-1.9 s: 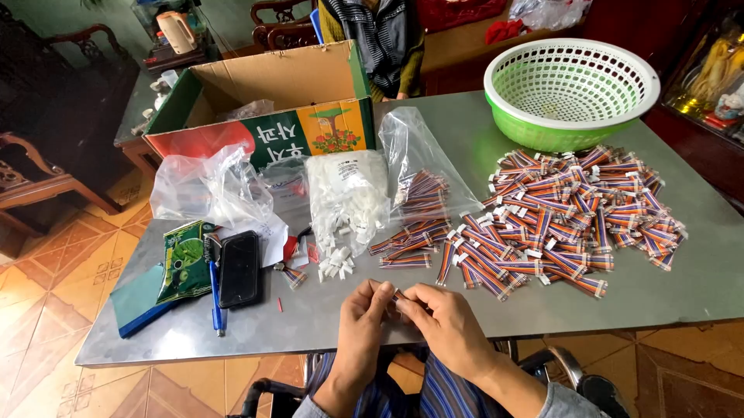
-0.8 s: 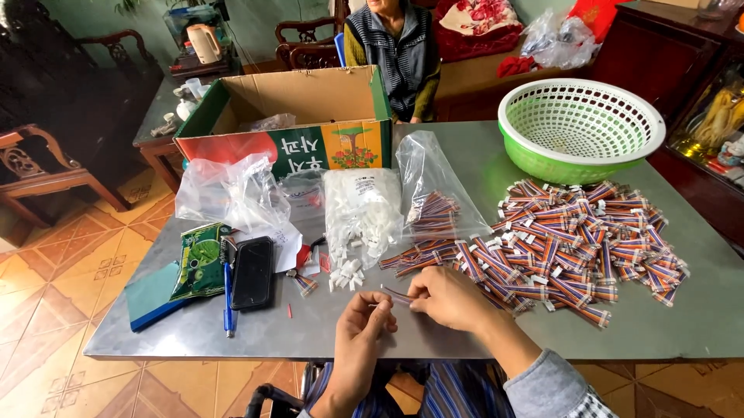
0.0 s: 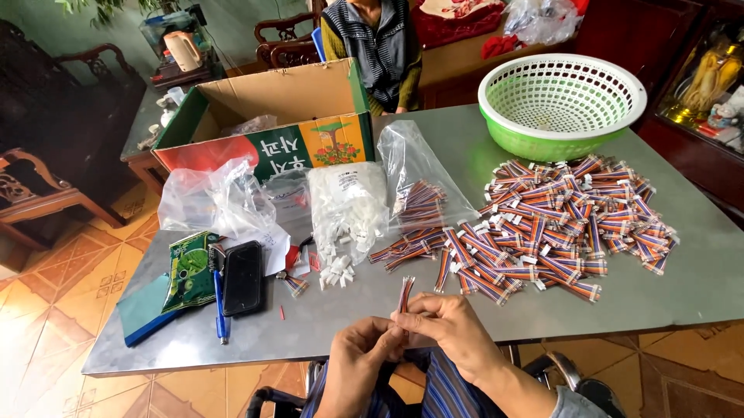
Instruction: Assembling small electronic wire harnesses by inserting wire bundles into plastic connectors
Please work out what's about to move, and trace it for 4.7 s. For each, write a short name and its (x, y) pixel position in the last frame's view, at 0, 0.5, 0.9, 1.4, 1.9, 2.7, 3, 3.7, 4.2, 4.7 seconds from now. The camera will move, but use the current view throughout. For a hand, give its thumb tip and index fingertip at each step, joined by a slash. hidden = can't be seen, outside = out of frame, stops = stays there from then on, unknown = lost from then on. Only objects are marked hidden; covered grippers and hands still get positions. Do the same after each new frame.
orange and blue wire bundle: (405, 301) (405, 313) (411, 317) (407, 333) (409, 332) (415, 335) (410, 324) (412, 324) (408, 316) (411, 311)
left hand: (400, 328)/(404, 337) (403, 338)/(406, 348) (408, 343)/(410, 352) (404, 316)/(403, 324) (407, 317)/(406, 322) (406, 312)/(399, 320) (398, 309)/(392, 322) (399, 312)/(392, 321) (401, 315)/(399, 319) (343, 281)/(339, 287)
right hand: (394, 318)/(395, 326) (396, 319)/(405, 329) (402, 315)/(411, 326) (396, 329)/(416, 340) (396, 330)/(404, 341) (402, 331)/(418, 341) (396, 321)/(408, 335) (401, 323)/(409, 336) (402, 318)/(404, 329) (406, 311)/(410, 324)

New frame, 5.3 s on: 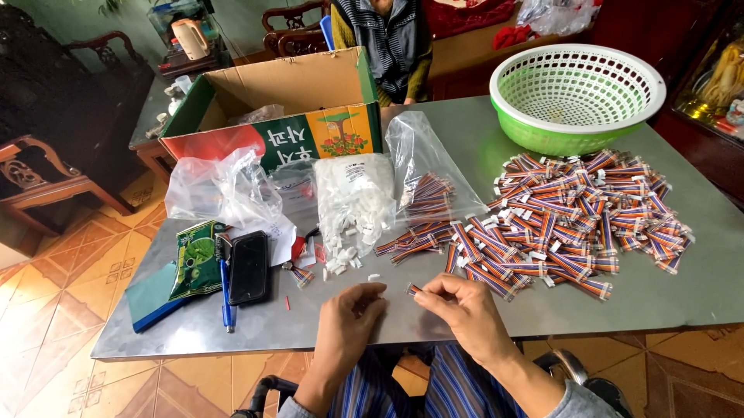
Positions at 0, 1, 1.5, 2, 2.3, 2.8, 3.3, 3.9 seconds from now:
small white plastic connector: (370, 302) (403, 295) (405, 303) (407, 302) (407, 299) stops
left hand: (382, 302)/(386, 291) (398, 292)/(406, 282) (400, 297)/(410, 291) (403, 306)/(410, 292) (403, 302)/(407, 289) (402, 299)/(407, 289) stops

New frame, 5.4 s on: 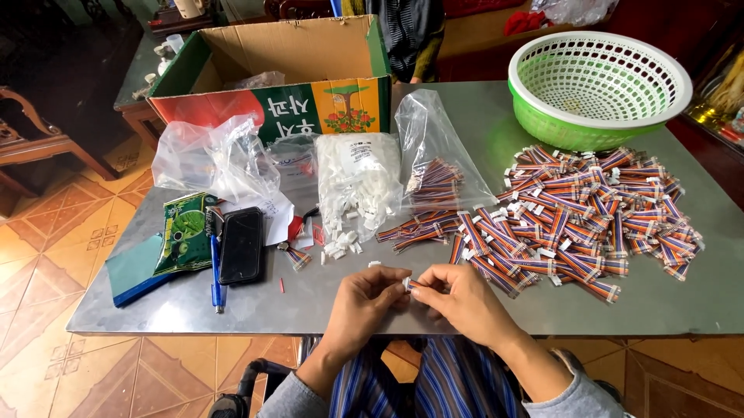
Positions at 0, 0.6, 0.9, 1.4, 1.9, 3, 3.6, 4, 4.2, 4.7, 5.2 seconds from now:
orange and blue wire bundle: (422, 287) (422, 286) (421, 286) (421, 285) (415, 292) (414, 294) (452, 268) (478, 251) (472, 250) (448, 266) (425, 290)
small white plastic connector: (407, 284) (405, 284) (406, 284) (405, 283) (401, 286) hidden (439, 258) (467, 242) (460, 241) (436, 257) (414, 284)
orange and blue wire bundle: hidden hidden hidden hidden hidden hidden hidden hidden (439, 203) (418, 264) (417, 267)
left hand: (403, 285)/(410, 276) (401, 283)/(409, 275) (402, 284)/(410, 275) (401, 283)/(410, 274) (397, 276)/(400, 296) (398, 281)/(400, 302) (426, 263)/(421, 262) (437, 224)/(434, 229) (417, 211)/(422, 195) (413, 280)/(412, 277) (410, 278)/(401, 299)
right hand: (413, 290)/(415, 300) (411, 291)/(418, 299) (413, 287)/(416, 298) (410, 289)/(413, 300) (407, 291)/(408, 301) (401, 294)/(403, 307) (442, 268)/(445, 291) (468, 248)/(467, 268) (464, 254)/(462, 268) (442, 268)/(441, 279) (412, 294)/(421, 311)

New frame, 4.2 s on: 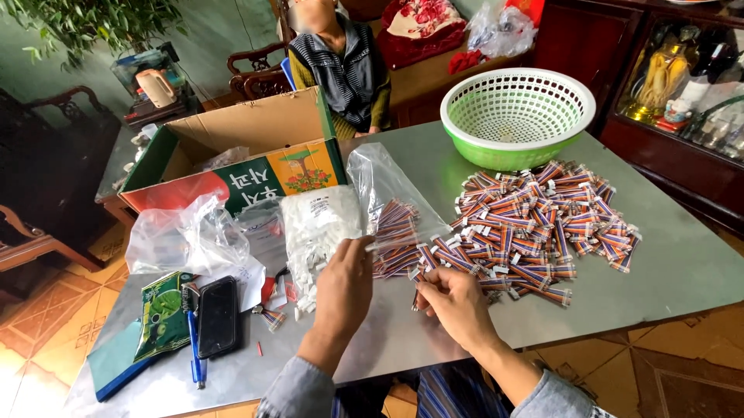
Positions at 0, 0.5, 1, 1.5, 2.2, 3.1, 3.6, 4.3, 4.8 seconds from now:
orange and blue wire bundle: (427, 281) (406, 300) (389, 327) (390, 332) (413, 306) hidden hidden hidden hidden
small white plastic connector: (414, 274) (393, 294) (377, 324) (387, 313) (400, 300) hidden hidden hidden hidden
orange and blue wire bundle: (389, 243) (379, 303) (378, 307) (378, 307) (378, 307) (395, 316) (383, 316) (385, 328) (387, 344)
left hand: (370, 254)/(372, 239) (375, 319)/(375, 317) (374, 318)/(369, 341) (375, 326)/(377, 341) (369, 330)/(367, 333) (403, 350)/(383, 338) (380, 343)/(383, 348) (387, 355)/(387, 361) (387, 371)/(388, 374)
right hand: (420, 285)/(421, 300) (401, 303)/(402, 314) (376, 334)/(387, 349) (382, 333)/(390, 352) (404, 305)/(406, 321) (387, 323)/(399, 336) (376, 344)/(378, 345) (375, 341)/(386, 348) (375, 339)/(384, 349)

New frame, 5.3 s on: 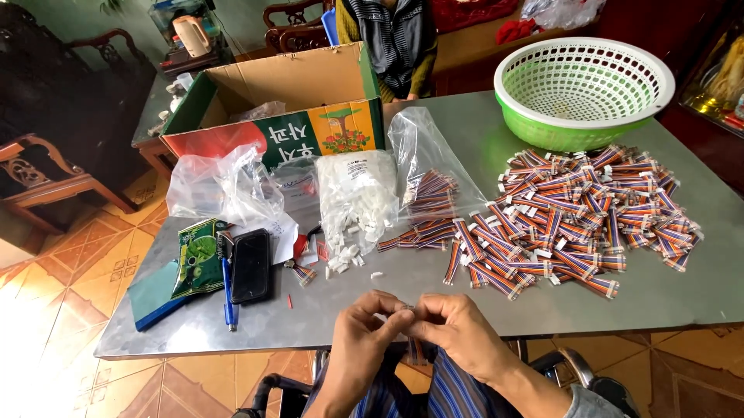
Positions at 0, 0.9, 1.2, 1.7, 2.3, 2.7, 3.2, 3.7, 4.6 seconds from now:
small white plastic connector: (377, 275) (377, 275) (376, 275) (375, 276) (408, 291) (409, 293) (413, 300) stops
orange and blue wire bundle: (415, 330) (414, 313) (426, 297) (430, 292) (430, 299) (433, 301) (431, 303) stops
left hand: (410, 313)/(406, 319) (400, 301)/(395, 316) (404, 296)/(391, 275) (381, 283)/(383, 268) (402, 289)/(409, 282) (403, 291)/(410, 284) (407, 296)/(414, 291) (408, 305)/(414, 294) (411, 303)/(417, 297)
right hand: (400, 324)/(423, 336) (405, 312)/(402, 319) (419, 295)/(421, 308) (427, 292)/(436, 307) (423, 298)/(421, 311) (425, 299)/(424, 311) (423, 302)/(429, 321) (427, 305)/(434, 322) (421, 303)/(425, 314)

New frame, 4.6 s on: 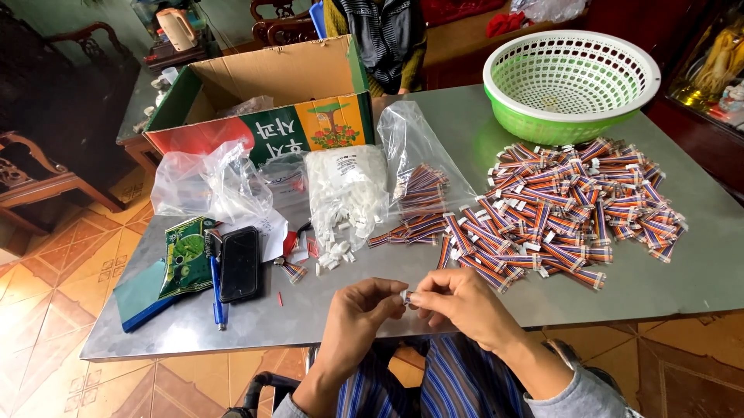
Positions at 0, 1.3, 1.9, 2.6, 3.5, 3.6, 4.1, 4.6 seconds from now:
small white plastic connector: (406, 297) (395, 297) (394, 294) hidden (445, 249) (433, 259) (414, 282) (450, 246)
orange and blue wire bundle: (421, 301) (410, 300) (406, 298) (414, 293) (457, 258) (445, 267) (425, 288) (461, 256)
left hand: (401, 297)/(408, 291) (390, 289)/(397, 302) (387, 287)/(390, 305) (400, 288)/(400, 305) (414, 259)/(420, 250) (412, 266)/(421, 263) (406, 277)/(407, 299) (426, 301)/(434, 292)
right hand: (411, 297)/(415, 308) (399, 300)/(403, 310) (394, 304)/(401, 313) (401, 297)/(415, 312) (448, 260)/(451, 274) (437, 268)/(440, 279) (415, 288)/(427, 307) (454, 256)/(456, 273)

